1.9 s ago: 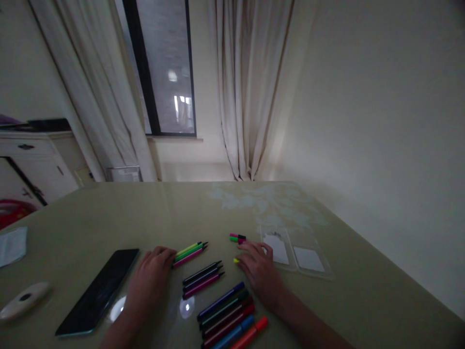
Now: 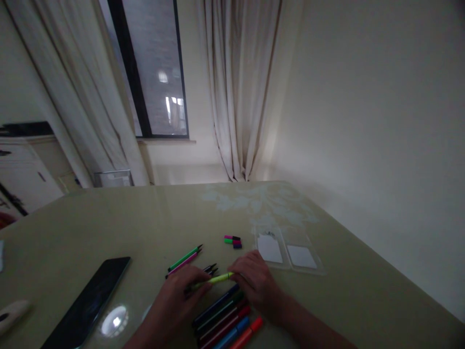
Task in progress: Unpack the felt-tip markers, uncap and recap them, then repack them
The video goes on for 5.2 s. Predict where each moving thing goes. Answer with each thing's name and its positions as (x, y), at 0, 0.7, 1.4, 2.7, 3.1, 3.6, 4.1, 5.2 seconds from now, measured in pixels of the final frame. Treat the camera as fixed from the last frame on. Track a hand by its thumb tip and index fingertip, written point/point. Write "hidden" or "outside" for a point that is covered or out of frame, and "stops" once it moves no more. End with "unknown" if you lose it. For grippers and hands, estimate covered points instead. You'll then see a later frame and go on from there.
yellow marker: (214, 280) (220, 299) stops
bright green marker: (185, 258) (186, 257) (200, 255) (225, 303) stops
pink marker: (184, 265) (184, 265) hidden (192, 263) (192, 259) (197, 260) (204, 261) (219, 292)
yellow marker cap: (232, 275) (237, 285) stops
green marker cap: (228, 241) (229, 256) (226, 244) (243, 289) stops
pink marker cap: (228, 238) (228, 238) hidden hidden (226, 252) (221, 248) (221, 252) (236, 278)
left hand: (210, 282)/(211, 283) (172, 263)/(178, 261) (191, 259)/(193, 258) (195, 271)/(196, 276) (185, 261)/(187, 263) (192, 263)/(195, 264) (198, 265)/(200, 266) (197, 286)/(197, 289)
right hand: (235, 272)/(230, 271) (229, 256)/(227, 252) (225, 242)/(224, 242) (229, 249)/(225, 246) (229, 250)/(226, 252) (221, 249)/(218, 250) (219, 251)/(219, 252) (241, 242)/(241, 244)

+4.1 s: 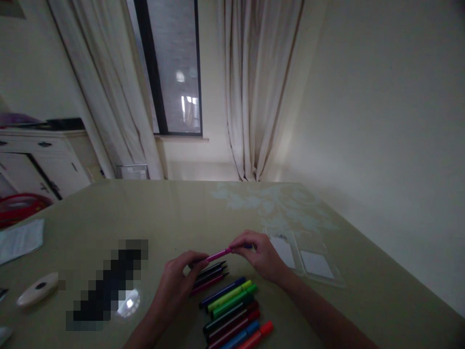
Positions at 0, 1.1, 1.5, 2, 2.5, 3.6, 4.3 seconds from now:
pink marker: (214, 257) (229, 290) stops
magenta marker: (208, 283) (210, 280) (208, 264) (214, 263) (218, 262) (222, 287) (222, 287)
dark purple marker: (208, 276) (208, 276) hidden hidden hidden (210, 264) (217, 261)
pink marker cap: (232, 249) (246, 278) stops
magenta marker cap: hidden (248, 243) (234, 249) (228, 256) (229, 257) (239, 276) (239, 276)
dark purple marker cap: hidden (249, 249) (249, 249) (249, 249) hidden (231, 255) (229, 256)
left hand: (208, 260)/(210, 261) (206, 280)/(207, 283) (204, 266)/(205, 269) (210, 265)/(212, 267) (214, 266)/(217, 268) (208, 265)/(209, 267) (211, 264)/(213, 264)
right hand: (230, 248)/(229, 249) (251, 242)/(251, 244) (238, 252)/(236, 250) (232, 257)/(230, 256) (233, 253)/(231, 256) (236, 258)/(232, 256) (232, 257)/(228, 257)

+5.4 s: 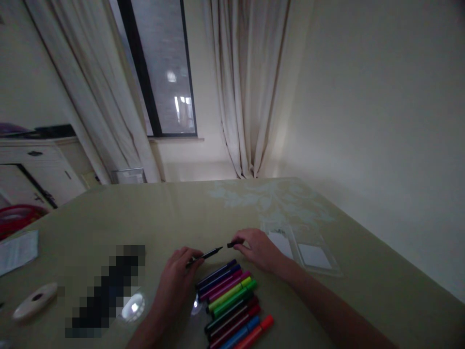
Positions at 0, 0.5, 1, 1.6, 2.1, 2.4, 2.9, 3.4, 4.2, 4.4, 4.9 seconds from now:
yellow marker: (230, 295) (230, 295) (230, 295) (230, 295) (232, 278) (225, 269) (222, 272) (222, 266) (211, 259) stops
bright green marker: (235, 299) (235, 299) (235, 299) (235, 299) (237, 282) (228, 275) (223, 277) (224, 271) (210, 264) stops
pink marker: (229, 288) (229, 288) (229, 288) (229, 288) (236, 271) (228, 261) (223, 265) (223, 261) (209, 255) stops
magenta marker: (222, 286) (222, 286) (222, 286) (222, 286) (222, 276) (222, 270) (222, 262) (217, 258) (208, 253) stops
dark purple marker: (219, 280) (219, 280) (219, 280) (219, 280) (220, 270) (220, 265) (221, 257) (214, 253) (209, 248) stops
black marker: (205, 257) (208, 256) (212, 260) (221, 268) (213, 268) (213, 254) (212, 253) (210, 247) (209, 240) stops
navy marker: (217, 274) (217, 274) (217, 274) (217, 274) (221, 274) (223, 258) (219, 256) (213, 251) (209, 244) stops
dark green marker: (229, 312) (229, 312) (229, 312) (229, 312) (226, 293) (225, 283) (223, 283) (226, 276) hidden hidden hidden
brown marker: (233, 319) (233, 319) (233, 319) (233, 319) (238, 294) (226, 288) (233, 285) (227, 281) hidden hidden hidden
red marker: (235, 328) (235, 328) (235, 328) (235, 328) (239, 304) (228, 299) (237, 298) (231, 291) (211, 286) stops
light blue marker: (240, 334) (240, 334) (240, 334) (240, 334) (236, 313) (224, 300) (231, 303) (225, 293) (228, 281) stops
orange marker: (254, 334) (254, 334) (254, 334) (254, 334) (248, 312) (236, 303) (234, 314) (227, 301) (222, 295) (224, 296) (219, 291)
clear plastic marker case: (297, 250) (297, 250) (297, 250) (299, 248) (292, 250) (281, 263) (272, 267) (274, 266) (279, 277) stops
yellow marker cap: (246, 282) (246, 282) (246, 282) (246, 282) (244, 272) (235, 265) (233, 268) (232, 263) (226, 255) stops
green marker cap: (252, 286) (252, 286) (252, 286) (252, 286) (247, 277) (238, 270) (234, 272) (233, 268) (226, 260) stops
pink marker cap: (245, 276) (245, 276) (245, 276) (245, 276) (241, 266) (234, 259) (231, 262) (230, 258) (224, 251) stops
black marker cap: (232, 244) (229, 247) (224, 253) (231, 261) (230, 257) (226, 248) (226, 248) (225, 244) (223, 238) stops
left hand: (202, 258)/(204, 259) (205, 259)/(207, 260) (211, 262)/(214, 261) (218, 267)/(219, 268) (247, 309)/(242, 265) (233, 293)/(223, 252) (228, 279)/(217, 251) (232, 297)/(230, 256) (229, 295)/(227, 293) (226, 303)/(226, 293) (225, 267)/(225, 268)
right hand: (235, 246)/(231, 246) (232, 250)/(227, 248) (228, 250)/(225, 250) (284, 242)/(282, 235) (287, 250)/(280, 241) (279, 258)/(267, 249) (271, 262)/(259, 252) (275, 266)/(262, 253) (273, 262)/(271, 262) (274, 262)/(269, 259) (273, 255)/(266, 253)

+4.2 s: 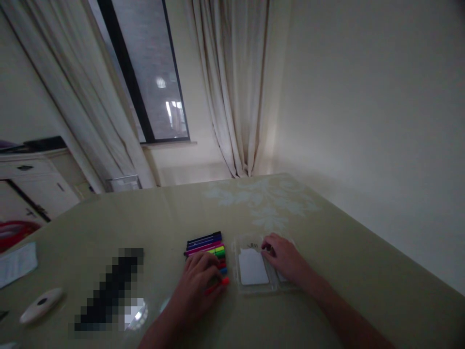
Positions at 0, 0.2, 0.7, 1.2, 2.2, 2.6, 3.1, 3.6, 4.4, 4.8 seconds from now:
light blue marker: (223, 272) (223, 272) (223, 272) (223, 272) (223, 272) (223, 272) (197, 281) (217, 259) (248, 252) (243, 257)
orange marker: (217, 284) (218, 286) (212, 277) (233, 275) (243, 256) (239, 260) (236, 255) stops
left hand: (224, 285)/(222, 284) (222, 293)/(221, 284) (218, 258)/(219, 261) (222, 265)/(225, 254) (239, 297)/(249, 277) (239, 295)/(250, 279) (224, 283)/(236, 276) (221, 266)/(222, 265) (236, 297)/(252, 277) (236, 302)/(255, 286)
right hand: (265, 252)/(262, 252) (266, 252)/(261, 250) (264, 246)/(258, 245) (230, 280)/(233, 275) (244, 257)/(244, 253) (242, 262)/(240, 260) (247, 266)/(240, 263) (240, 261)/(235, 258) (250, 257)/(247, 254) (248, 268)/(245, 267)

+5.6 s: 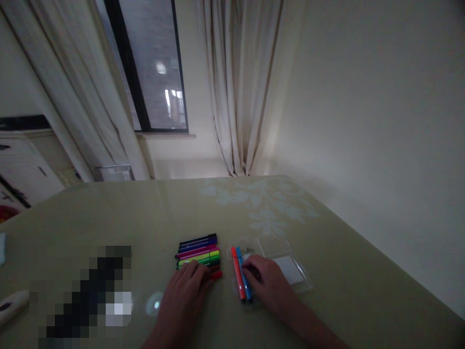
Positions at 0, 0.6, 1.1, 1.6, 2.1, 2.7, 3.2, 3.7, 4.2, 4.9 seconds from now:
yellow marker: (198, 258) (198, 258) (198, 258) (198, 258) (198, 258) (198, 258) (198, 258) (198, 258) (198, 259) (257, 259)
red marker: (214, 276) (229, 289) (229, 292) (230, 284) (253, 256) (248, 272) (248, 276) stops
yellow marker cap: (214, 253) (214, 253) (214, 253) (214, 253) (214, 253) (214, 253) (214, 253) (214, 253) (214, 255) (257, 234)
left hand: (211, 278)/(211, 280) (223, 275)/(225, 278) (219, 273)/(221, 269) (219, 277)/(221, 276) (232, 297)/(233, 269) (237, 302)/(248, 288) (205, 274)/(213, 268) (184, 261)/(189, 264) (185, 257)/(188, 262) (235, 299)/(245, 289)
right hand: (244, 271)/(242, 274) (229, 291)/(229, 282) (230, 297)/(227, 280) (230, 291)/(226, 289) (249, 259)/(247, 258) (247, 271)/(247, 275) (247, 271)/(247, 279) (247, 273)/(246, 277) (247, 272)/(245, 276) (254, 249)/(248, 256)

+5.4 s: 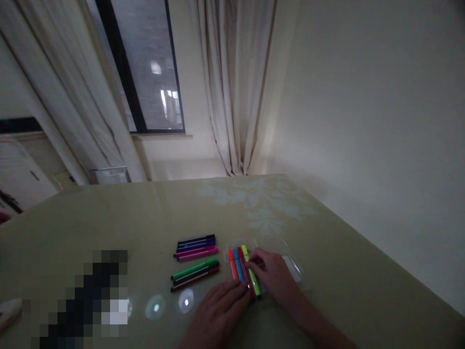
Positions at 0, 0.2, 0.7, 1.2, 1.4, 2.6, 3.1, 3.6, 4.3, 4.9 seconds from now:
bright green marker: (194, 269) (194, 269) (195, 268) (231, 274) (233, 275) (256, 272) stops
green marker cap: (211, 262) (211, 262) (211, 261) (241, 257) (243, 258) (249, 249) stops
left hand: (238, 305)/(254, 293) (236, 300)/(248, 290) (191, 266)/(193, 270) (227, 281)/(227, 277) (229, 285)/(231, 278) (237, 301)/(255, 289) (244, 306)/(258, 293) (244, 304)/(255, 289) (188, 257)/(194, 249) (189, 258)/(193, 256)
right hand: (248, 263)/(247, 265) (249, 263)/(250, 270) (249, 262)/(246, 266) (234, 270)/(234, 277) (235, 271)/(233, 270) (254, 271)/(240, 268) (255, 281)/(241, 266) (258, 282)/(251, 266) (257, 280)/(253, 269) (256, 276)/(252, 271)

